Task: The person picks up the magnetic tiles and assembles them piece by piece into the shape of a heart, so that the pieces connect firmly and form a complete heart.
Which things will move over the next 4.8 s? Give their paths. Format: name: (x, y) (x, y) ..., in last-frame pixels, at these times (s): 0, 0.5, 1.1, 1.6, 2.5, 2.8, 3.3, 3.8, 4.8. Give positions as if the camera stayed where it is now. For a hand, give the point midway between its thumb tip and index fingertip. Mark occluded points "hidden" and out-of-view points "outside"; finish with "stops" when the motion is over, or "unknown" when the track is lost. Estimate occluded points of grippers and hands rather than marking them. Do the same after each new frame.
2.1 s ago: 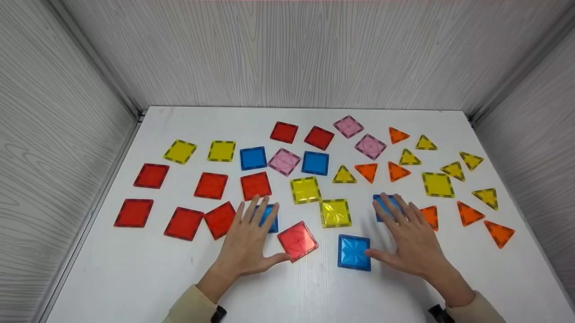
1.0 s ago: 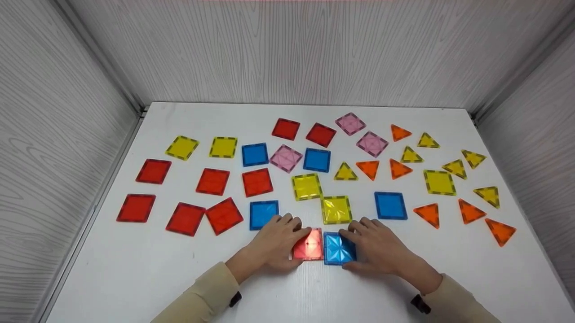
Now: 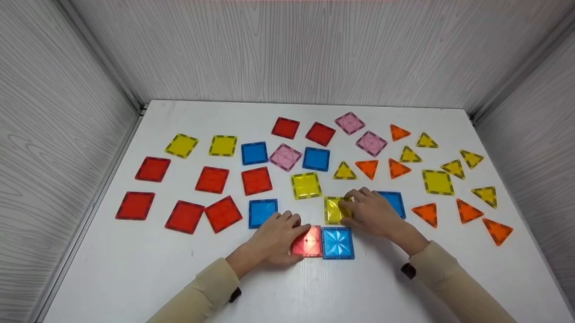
yellow square magnetic tile: (306, 186) (306, 186) (306, 186) (304, 203) (307, 209) stops
blue square magnetic tile: (263, 214) (263, 214) (263, 214) (263, 214) (267, 213) (267, 213) (285, 202) (295, 203) (294, 203)
left hand: (304, 238) (305, 214) (306, 186) (302, 202) (274, 213) (274, 211) (285, 188) (293, 185) (292, 185)
right hand: (334, 210) (331, 219) stops

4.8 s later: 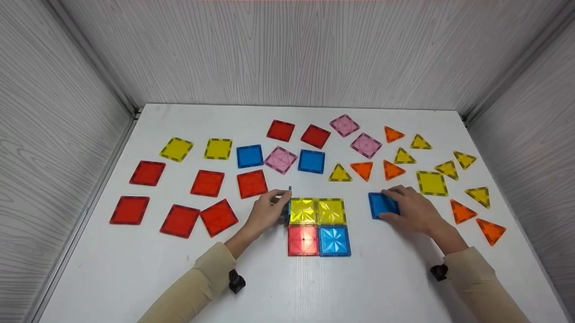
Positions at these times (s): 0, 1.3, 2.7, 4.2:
red square magnetic tile: (304, 240) (304, 240) (292, 228) (289, 224)
blue square magnetic tile: (334, 240) (334, 240) (310, 252) (305, 251)
yellow square magnetic tile: (332, 212) (332, 212) (332, 231) (329, 235)
blue square magnetic tile: (288, 205) (288, 205) (306, 191) (309, 193)
blue square magnetic tile: (384, 205) (312, 189) (329, 195) (331, 197)
left hand: (288, 188) (287, 190) (294, 192) (259, 182)
right hand: (376, 198) (309, 178) (329, 194) (332, 198)

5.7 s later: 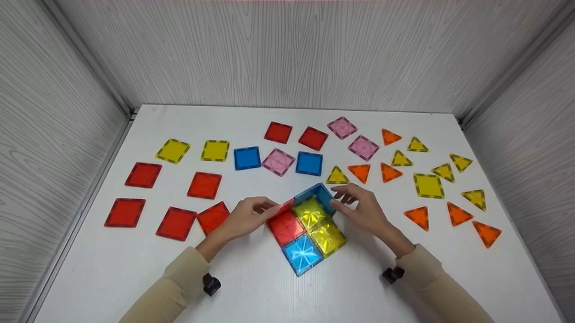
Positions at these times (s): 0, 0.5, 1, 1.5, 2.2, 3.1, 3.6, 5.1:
red square magnetic tile: (287, 228) (287, 228) (292, 218) (294, 212) stops
blue square magnetic tile: (303, 254) (302, 254) (294, 248) (291, 241) stops
yellow square magnetic tile: (311, 214) (311, 213) (320, 217) stops
blue square magnetic tile: (307, 196) (307, 194) (321, 196) (327, 195) stops
blue square magnetic tile: (329, 199) (329, 200) (340, 210) stops
red square magnetic tile: (281, 212) (281, 210) (293, 198) (297, 192) stops
red square magnetic tile: (214, 219) (214, 219) (214, 219) (214, 219) (219, 219) (265, 209) (277, 209) (280, 199)
left hand: (277, 206) (270, 206) (280, 189) (265, 190) (222, 216) (266, 196) (275, 196) (214, 173)
right hand: (326, 192) (317, 181) (332, 189) (335, 197) stops

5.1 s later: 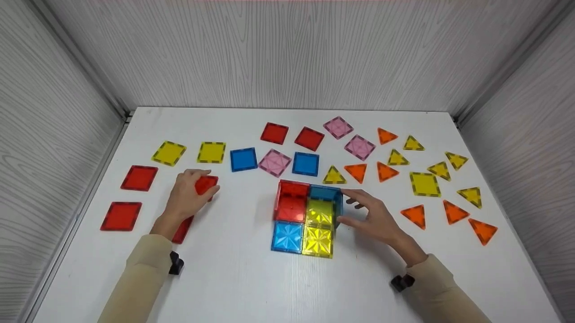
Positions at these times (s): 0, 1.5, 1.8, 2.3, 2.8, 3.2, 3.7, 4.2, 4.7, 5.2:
red square magnetic tile: (291, 209) (291, 209) (291, 209) (291, 209) (291, 209) (293, 207) (297, 206) (297, 206) (303, 209) (305, 209)
blue square magnetic tile: (287, 237) (287, 237) (287, 237) (287, 237) (287, 237) (280, 232) (272, 220) (270, 219) (275, 211) (277, 208)
yellow square magnetic tile: (317, 241) (317, 241) (317, 241) (317, 241) (317, 241) (309, 244) (289, 244) (285, 245) (279, 240) (276, 235)
yellow square magnetic tile: (320, 213) (320, 213) (320, 213) (320, 213) (320, 213) (320, 218) (312, 228) (309, 229) stops
blue square magnetic tile: (324, 193) (324, 193) (324, 193) (324, 193) (324, 193) (328, 198) (328, 212) (325, 215) (325, 226) (325, 227)
blue square magnetic tile: (339, 208) (339, 208) (339, 208) (339, 208) (339, 208) (338, 216) (324, 238) (321, 240) (313, 247) (309, 248)
red square magnetic tile: (295, 188) (295, 188) (295, 188) (295, 188) (295, 188) (300, 187) (310, 189) (311, 190) (319, 198) (322, 198)
red square magnetic tile: (277, 200) (277, 200) (277, 200) (277, 200) (277, 200) (279, 192) (290, 187) (290, 186) (303, 188) (308, 188)
red square magnetic tile: (205, 187) (244, 211) (260, 224) (271, 230) (271, 230) (265, 221) (263, 201) (264, 198) (274, 191) (279, 188)
left hand: (211, 175) (245, 199) (259, 210) (270, 215) (273, 219) (267, 207) (262, 189) (252, 192) (260, 180) (265, 176)
right hand: (334, 200) (334, 200) (334, 200) (334, 200) (332, 194) (335, 201) (330, 216) (328, 219) (326, 231) (325, 215)

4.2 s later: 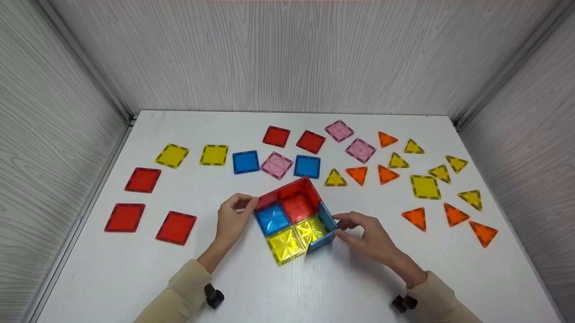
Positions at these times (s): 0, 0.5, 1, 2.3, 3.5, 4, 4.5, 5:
blue square magnetic tile: (272, 220) (277, 212) stops
yellow square magnetic tile: (287, 246) (281, 241) (279, 237) stops
blue square magnetic tile: (327, 216) (327, 227) stops
blue square magnetic tile: (323, 241) (315, 249) stops
red square magnetic tile: (313, 191) (321, 199) stops
red square magnetic tile: (292, 188) (304, 190) stops
red square magnetic tile: (266, 200) (276, 193) (281, 189) stops
red square magnetic tile: (176, 228) (176, 228) (176, 228) (179, 228) (186, 223) (211, 215) (235, 210) (249, 205)
left hand: (254, 194) (263, 183) (267, 178) (185, 206) (190, 213) (215, 202) (238, 196) (250, 190)
right hand: (329, 221) (327, 233) (327, 217) (319, 222) stops

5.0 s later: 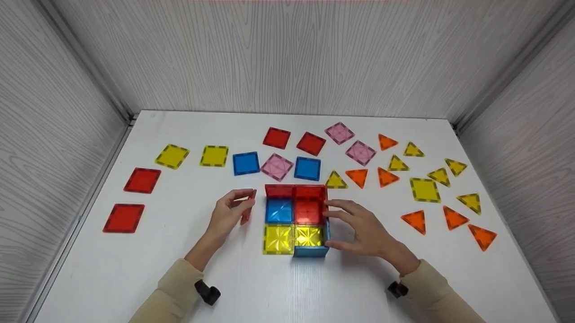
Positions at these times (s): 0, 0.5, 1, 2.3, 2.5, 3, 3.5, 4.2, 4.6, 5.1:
red square magnetic tile: (249, 206) (258, 204) (264, 204) stops
red square magnetic tile: (124, 218) (124, 218) (124, 218) (124, 218) (124, 218) (124, 218) (124, 218) (128, 217) (127, 217) (137, 215)
left hand: (251, 192) (258, 188) (263, 188) (263, 198) (262, 198) (264, 195) (224, 197) (137, 208) (131, 211) (142, 209)
right hand: (319, 224) (319, 224) (319, 224) (320, 201) stops

